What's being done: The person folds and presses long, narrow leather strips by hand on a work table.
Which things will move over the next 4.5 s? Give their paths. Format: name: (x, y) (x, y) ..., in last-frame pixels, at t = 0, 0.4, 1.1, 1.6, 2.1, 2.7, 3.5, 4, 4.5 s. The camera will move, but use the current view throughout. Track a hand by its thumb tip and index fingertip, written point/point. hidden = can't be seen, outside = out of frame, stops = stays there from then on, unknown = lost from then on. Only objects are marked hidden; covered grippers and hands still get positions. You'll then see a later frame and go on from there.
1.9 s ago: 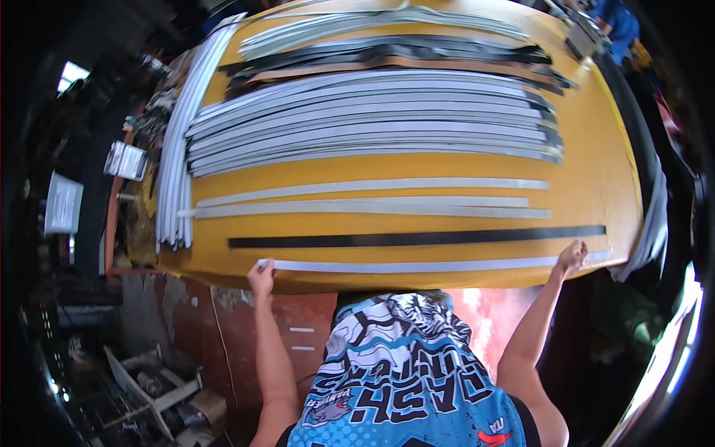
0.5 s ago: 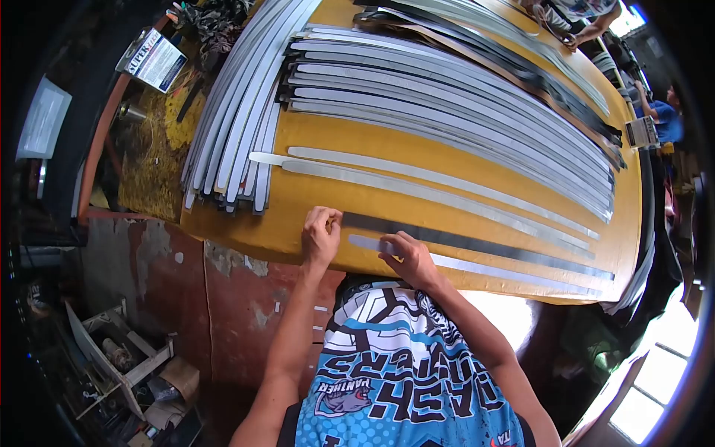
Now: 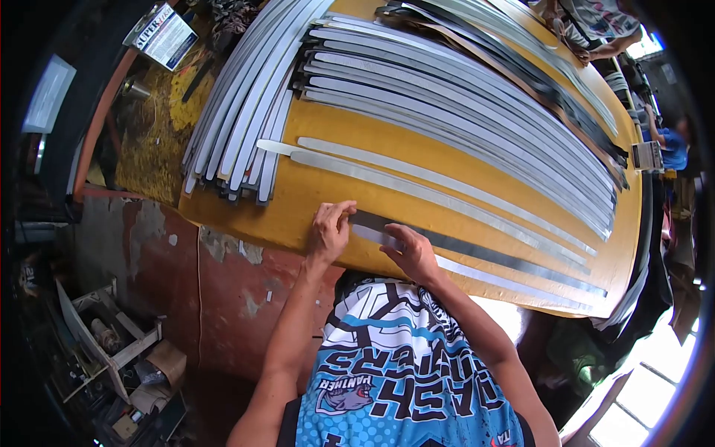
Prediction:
white strip with a rounded tip: (497, 280) (491, 275) (485, 269) (489, 267) (488, 266) (489, 266) (489, 266) (491, 268) (490, 261)
left hand: (343, 218)/(353, 202) (342, 216)/(350, 198) (344, 215)/(350, 196) (345, 215)/(351, 201) (345, 215)/(353, 206) (347, 214)/(354, 210) (349, 212)/(349, 197) stops
right hand: (382, 246)/(386, 228) (383, 243)/(386, 227) (387, 233)/(387, 219) (386, 233)/(387, 221) (386, 233)/(388, 220) (386, 232)/(387, 219) (386, 233)/(387, 220) (388, 232)/(390, 219) (418, 244)/(424, 231)

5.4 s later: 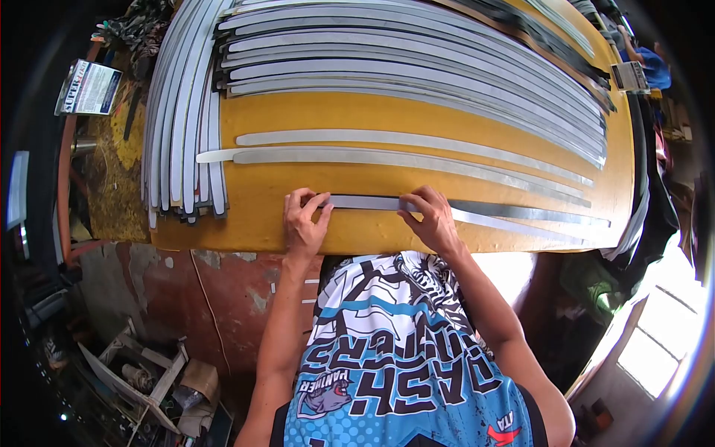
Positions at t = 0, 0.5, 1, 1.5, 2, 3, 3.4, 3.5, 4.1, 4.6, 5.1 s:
left hand: (329, 206)/(325, 196) (330, 206)/(326, 196) (330, 205)/(326, 195) (326, 206)/(324, 196) (363, 208)/(365, 200) (395, 211)/(394, 199) (395, 211)/(394, 199) (395, 211)/(394, 199) (395, 210)/(393, 198) (395, 209)/(393, 198) (408, 216)/(417, 205)

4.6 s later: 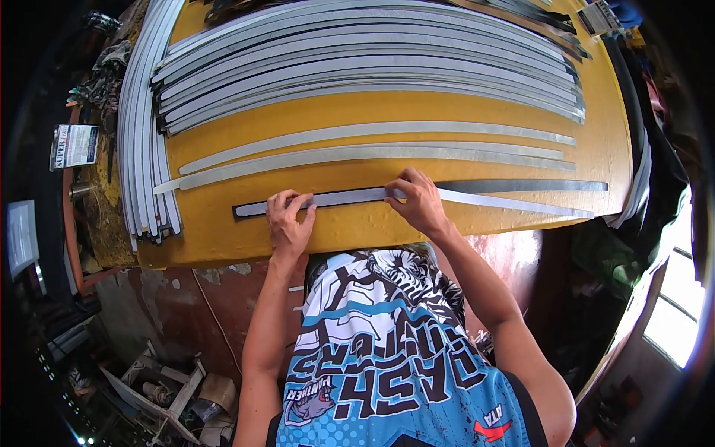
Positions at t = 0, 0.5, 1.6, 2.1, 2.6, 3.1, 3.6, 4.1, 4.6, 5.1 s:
white strip with a rounded tip: (409, 193) (410, 194) (420, 190) (420, 190) (421, 190) (425, 190) (451, 188) stops
left hand: (311, 207)/(308, 197) (329, 211)/(335, 199) (381, 200)/(380, 190) (385, 202)/(380, 190) (384, 201)/(380, 190) (403, 200)/(407, 193) (437, 196)/(438, 185) (442, 195)/(438, 185) stops
right hand: (388, 200)/(391, 192) (388, 199)/(392, 193) (445, 197)/(446, 185) (444, 197)/(445, 187) (444, 195)/(445, 187) (443, 195)/(444, 186) (482, 196)/(482, 180) (493, 195)/(495, 185) stops

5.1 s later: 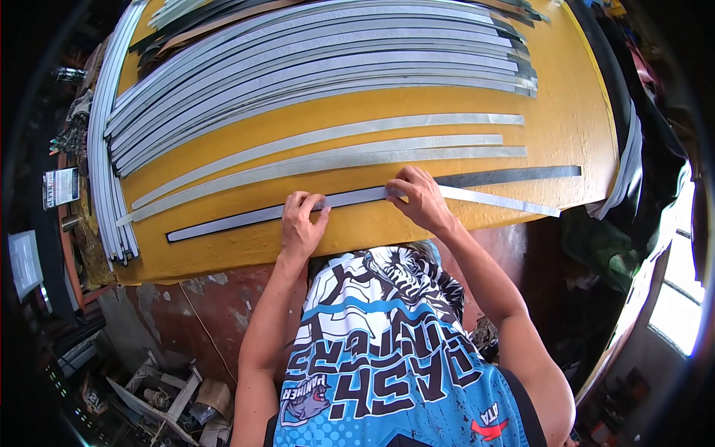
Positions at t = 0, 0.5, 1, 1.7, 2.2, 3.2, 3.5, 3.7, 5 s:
white strip with a rounded tip: (336, 200) (342, 198) (360, 196) (350, 198) (344, 200) (353, 198) (353, 198) (353, 197) (380, 192)
left hand: (327, 209)/(320, 200) (337, 206)/(340, 196) (354, 204)/(345, 194) (368, 202)/(367, 192) (376, 202)/(374, 189) (378, 199)/(372, 190) (378, 198)/(372, 191) (378, 199)/(373, 190) (437, 190)/(434, 180)
right hand: (391, 198)/(391, 189) (390, 197)/(391, 190) (389, 198)/(390, 190) (391, 197)/(389, 185) (438, 194)/(439, 186) (440, 189)/(441, 182) (439, 189)/(440, 181) (439, 190)/(440, 180) (485, 186)/(487, 178)

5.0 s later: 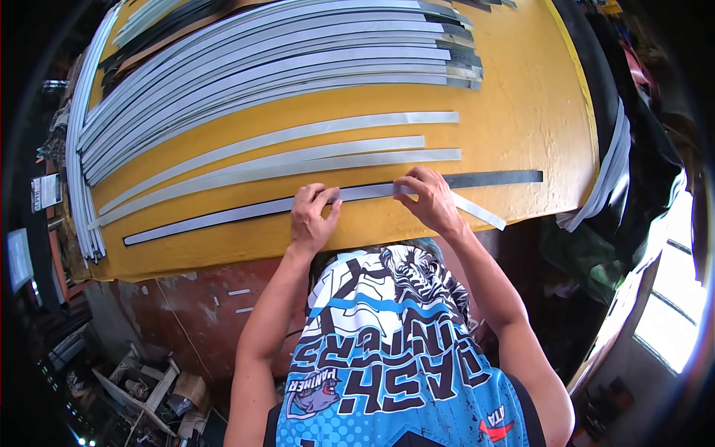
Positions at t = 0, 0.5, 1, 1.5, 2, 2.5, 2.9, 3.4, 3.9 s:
white strip with a rounded tip: (273, 207) (275, 206) (276, 206) (277, 205) (288, 205) (292, 202) (296, 202) (298, 201) (305, 200)
left hand: (338, 202)/(334, 191) (338, 202)/(334, 192) (338, 202)/(335, 192) (361, 204)/(366, 193) (391, 195)/(390, 184) (392, 196)/(389, 186) (393, 194)/(390, 185) (392, 196)/(393, 186) (423, 197)/(433, 186)
right hand: (398, 196)/(398, 188) (397, 194)/(399, 187) (397, 193)/(399, 187) (397, 194)/(398, 185) (437, 193)/(440, 183) (444, 190)/(446, 181) stops

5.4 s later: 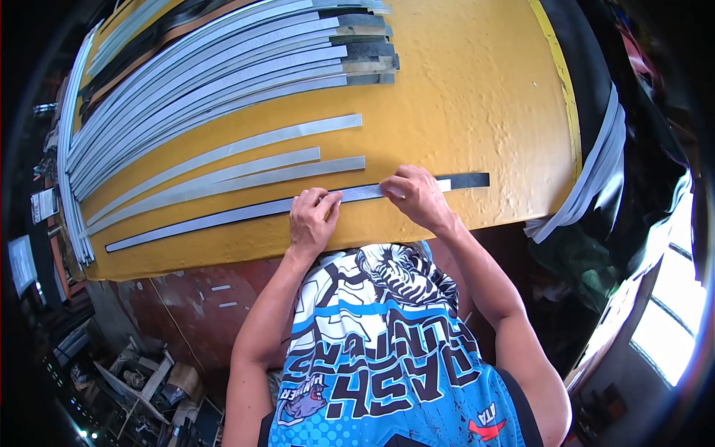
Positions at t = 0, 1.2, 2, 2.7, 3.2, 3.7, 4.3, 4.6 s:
white strip with a rounded tip: (223, 218) (239, 213) stops
left hand: (336, 203)/(338, 195) (378, 193)/(375, 187) (383, 200)/(377, 186) stops
right hand: (389, 192)/(385, 190) (431, 184)/(433, 179) (434, 189)/(435, 183) (424, 198)/(422, 193) (427, 196)/(425, 190) (434, 185)/(438, 180) stops

